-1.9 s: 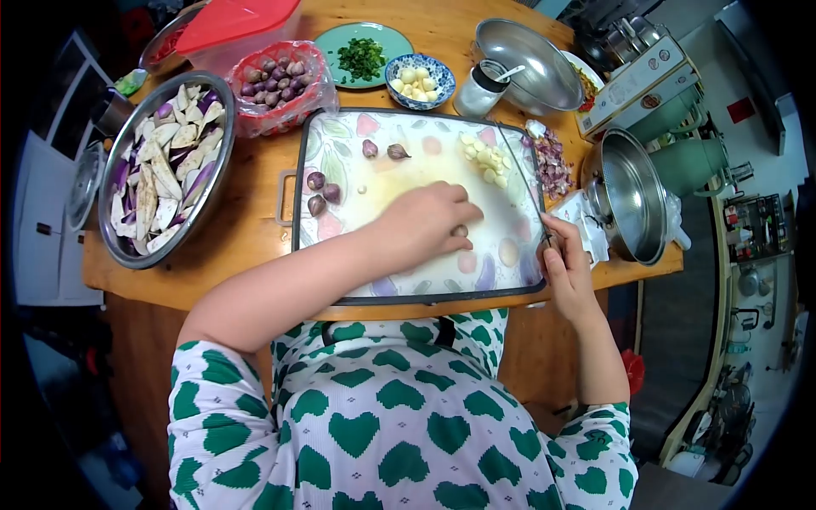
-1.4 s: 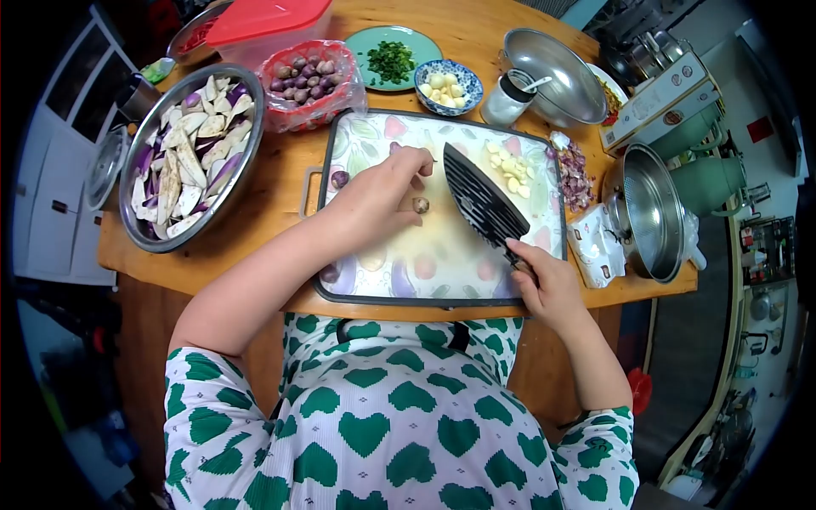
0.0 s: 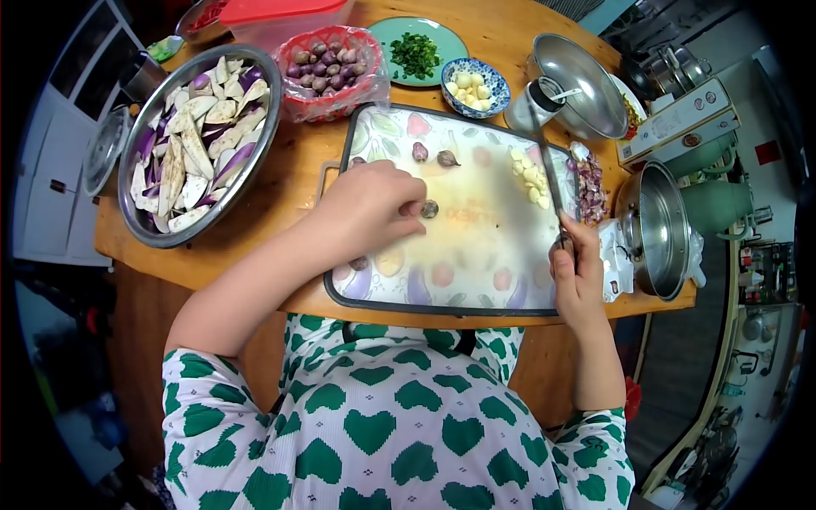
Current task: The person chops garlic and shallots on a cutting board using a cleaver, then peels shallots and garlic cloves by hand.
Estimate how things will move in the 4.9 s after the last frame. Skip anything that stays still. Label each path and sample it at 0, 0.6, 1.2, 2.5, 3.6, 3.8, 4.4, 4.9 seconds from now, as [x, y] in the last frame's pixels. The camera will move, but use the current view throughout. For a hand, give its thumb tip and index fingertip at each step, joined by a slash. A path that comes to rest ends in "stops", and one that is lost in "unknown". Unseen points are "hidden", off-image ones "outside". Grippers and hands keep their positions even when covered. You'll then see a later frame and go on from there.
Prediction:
black striped cleaver with wooden handle: [552, 185] [530, 195] [527, 208] [531, 186] [490, 204] [561, 186] [456, 261] [501, 199]
dark brownish garlic bulb: [430, 209] [521, 182] stops
round purple garlic bulb: [385, 182] [398, 165] [447, 206] [479, 148] stops
round purple garlic bulb: [357, 163] [357, 163] [357, 163] [357, 163] [357, 163] [357, 163] [357, 163] [508, 157]
left hand: [416, 219]/[404, 207] [383, 204]/[385, 186] [434, 215]/[449, 197] [407, 223]/[408, 201] [372, 189]/[356, 164] [368, 212]/[362, 174] [378, 197]/[389, 189] [431, 199]/[430, 179]
right hand: [553, 252]/[558, 218] [543, 261]/[545, 227] [541, 277]/[544, 246] [547, 253]/[544, 222] [519, 270]/[518, 237] [568, 260]/[571, 226] [500, 315]/[489, 285] [530, 269]/[528, 236]

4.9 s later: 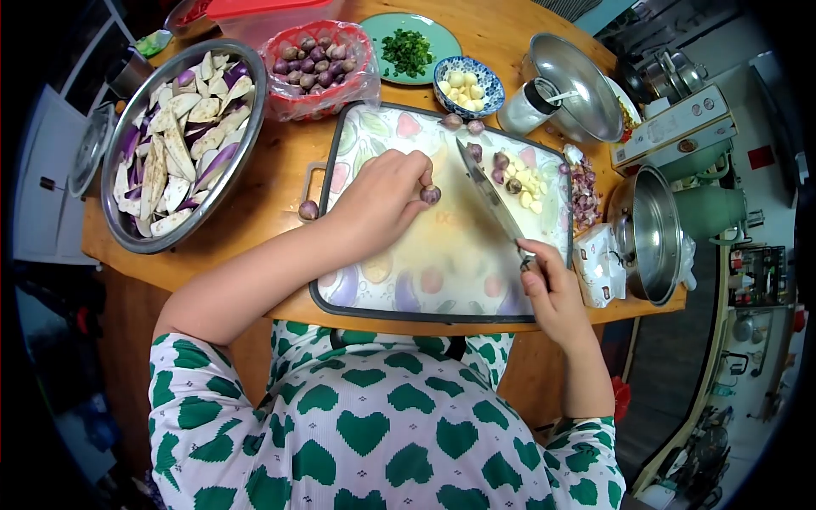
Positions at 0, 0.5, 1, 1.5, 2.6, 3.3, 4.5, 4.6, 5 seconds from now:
black striped cleaver with wooden handle: [493, 204] [450, 213] [494, 218] [491, 198] [487, 202] [486, 192] [535, 195] [463, 206] [505, 195]
round purple garlic bulb: [309, 210] [310, 209] [312, 207] [312, 198] [432, 200] stops
round purple garlic bulb: [431, 194] [458, 182] [485, 170] stops
small white garlic piece: [393, 202] [393, 202] [393, 202] [393, 202] hidden [428, 186] [372, 151] [371, 148] [388, 148]
left hand: [420, 203]/[419, 183] [347, 192]/[325, 177] [320, 222]/[323, 198] [296, 208]/[302, 194] [399, 213]/[417, 187] [408, 189]/[411, 139] [368, 155]/[361, 136] [368, 154]/[358, 137] [389, 157]/[381, 138]
right hand: [522, 276]/[520, 242] [473, 270]/[469, 242] [541, 277]/[517, 257] [533, 250]/[517, 232] [522, 268]/[513, 238] [519, 259]/[510, 230] [492, 271]/[496, 234] [484, 274]/[480, 240] [534, 272]/[534, 237]

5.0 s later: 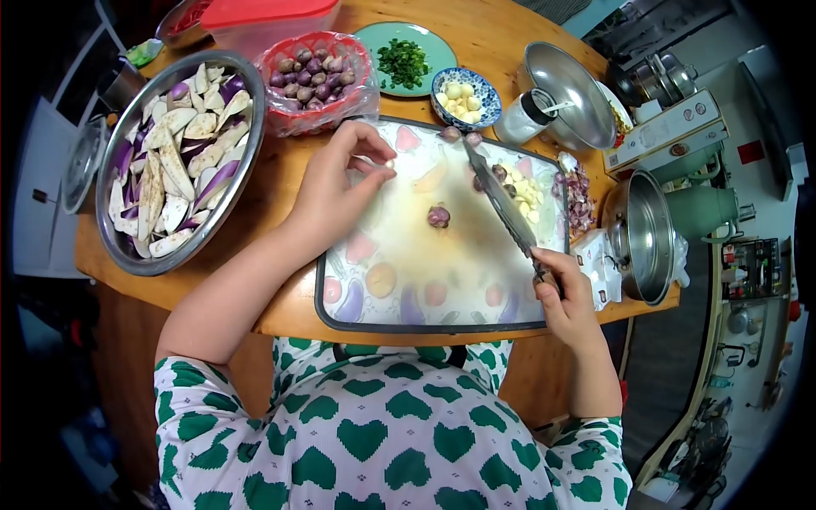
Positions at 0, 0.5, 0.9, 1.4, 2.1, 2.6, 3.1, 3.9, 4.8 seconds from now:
black striped cleaver with wooden handle: [505, 208] [516, 220] [495, 222] [504, 221] [488, 215] stops
round purple garlic bulb: [439, 217] [417, 203] [401, 193] [373, 171] [478, 181] [518, 196] [514, 190] [501, 165] [513, 179]
small white garlic piece: [390, 164] [413, 208] [430, 241] stops
left hand: [391, 174]/[383, 154] [431, 211]/[439, 207] [414, 210]/[420, 186] [390, 183]/[382, 164] [482, 204]/[472, 138] [511, 215]/[518, 178] [495, 206]/[509, 180] [491, 178]/[494, 156] [498, 187]/[504, 171]
right hand: [535, 282]/[535, 249] [536, 288]/[538, 256] [519, 290]/[521, 255] [531, 299]/[531, 266] [501, 237]/[513, 193] [513, 212]/[520, 191] [516, 208]/[526, 188] [527, 187]/[529, 178] [516, 209]/[526, 186]

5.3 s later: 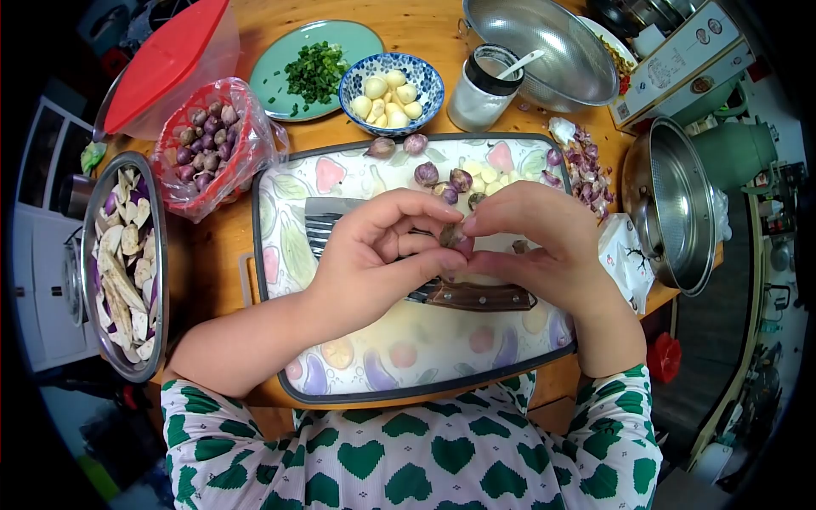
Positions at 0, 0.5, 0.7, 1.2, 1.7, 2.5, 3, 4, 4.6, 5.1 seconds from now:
left hand: [444, 259]/[451, 216] [443, 256]/[448, 223] [443, 254]/[451, 223] [436, 239]/[447, 224] [433, 225]/[446, 208] [445, 258]/[468, 211] [445, 258]/[469, 211] [447, 263]/[455, 210] [446, 260]/[466, 221] [440, 256]/[466, 220]
right hand: [469, 259]/[468, 229] [476, 267]/[475, 250] [476, 267]/[476, 250] [468, 262]/[467, 239] [485, 238]/[490, 223] [493, 244]/[487, 225] [481, 242]/[475, 227] [482, 278]/[483, 261] [483, 254]/[471, 237] [484, 251]/[481, 238]

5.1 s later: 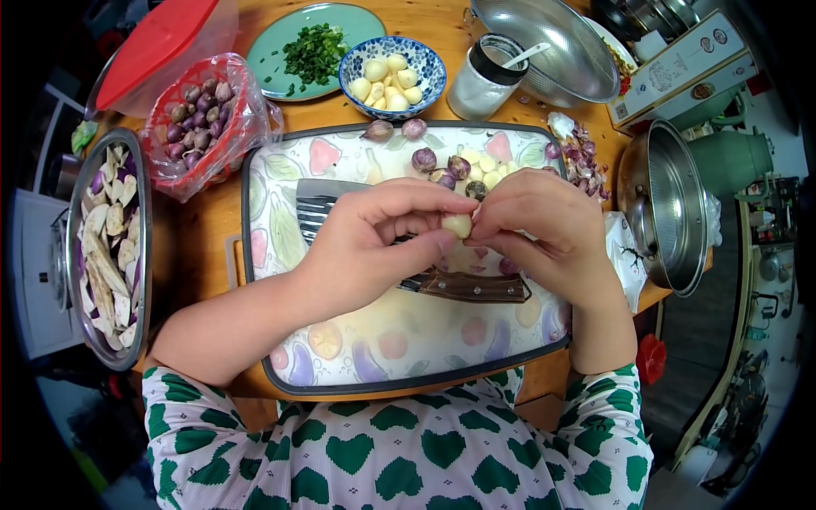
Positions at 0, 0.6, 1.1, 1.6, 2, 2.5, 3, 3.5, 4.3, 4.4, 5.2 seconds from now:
round purple garlic bulb: [456, 224] [455, 212] [446, 209] [448, 200] [457, 210] [457, 214] [445, 203] [456, 213] [457, 219] [456, 219] [450, 214]
left hand: [438, 242]/[466, 206] [440, 234]/[448, 196] [438, 227]/[451, 187] [429, 204]/[446, 183] [440, 223]/[445, 196] [439, 227]/[442, 202] [426, 201]/[445, 187] [438, 226]/[444, 202] [440, 231]/[446, 206] [440, 231]/[446, 206] [437, 221]/[427, 203]
right hand: [484, 239]/[482, 225] [476, 231]/[479, 208] [481, 229]/[481, 215] [484, 255]/[485, 243] [480, 235]/[482, 211] [485, 232]/[488, 215] [485, 251]/[485, 238] [480, 250]/[483, 223] [481, 243]/[482, 220] [480, 244]/[483, 223] [476, 236]/[472, 213]

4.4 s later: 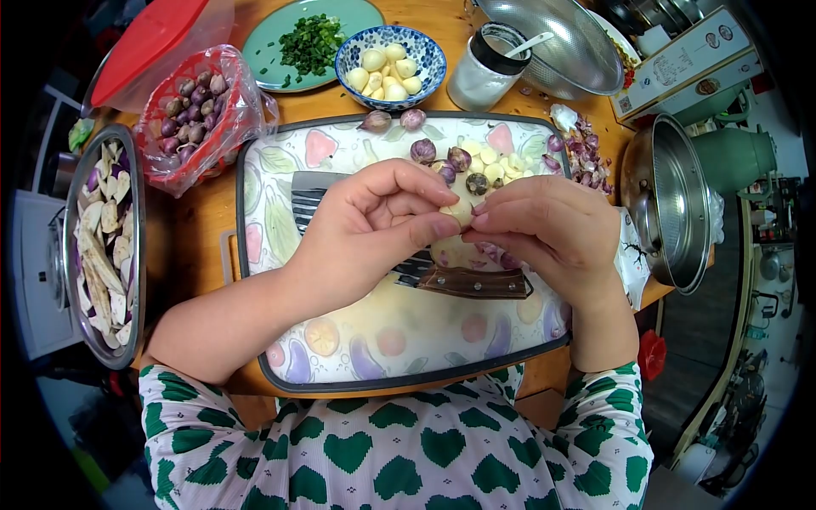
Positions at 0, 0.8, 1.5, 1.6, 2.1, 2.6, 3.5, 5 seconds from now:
left hand: [439, 225]/[446, 199] [437, 215]/[425, 196] [442, 227]/[459, 192] [440, 228]/[456, 190] [437, 239]/[448, 191] [442, 245]/[446, 198] [435, 209]/[439, 198] [440, 235]/[451, 192]
right hand: [481, 239]/[484, 217] [477, 230]/[472, 207] [476, 235]/[478, 213] [481, 232]/[484, 209] [481, 228]/[477, 207] [488, 232]/[482, 211] [491, 253]/[488, 238] [502, 251]/[496, 238]

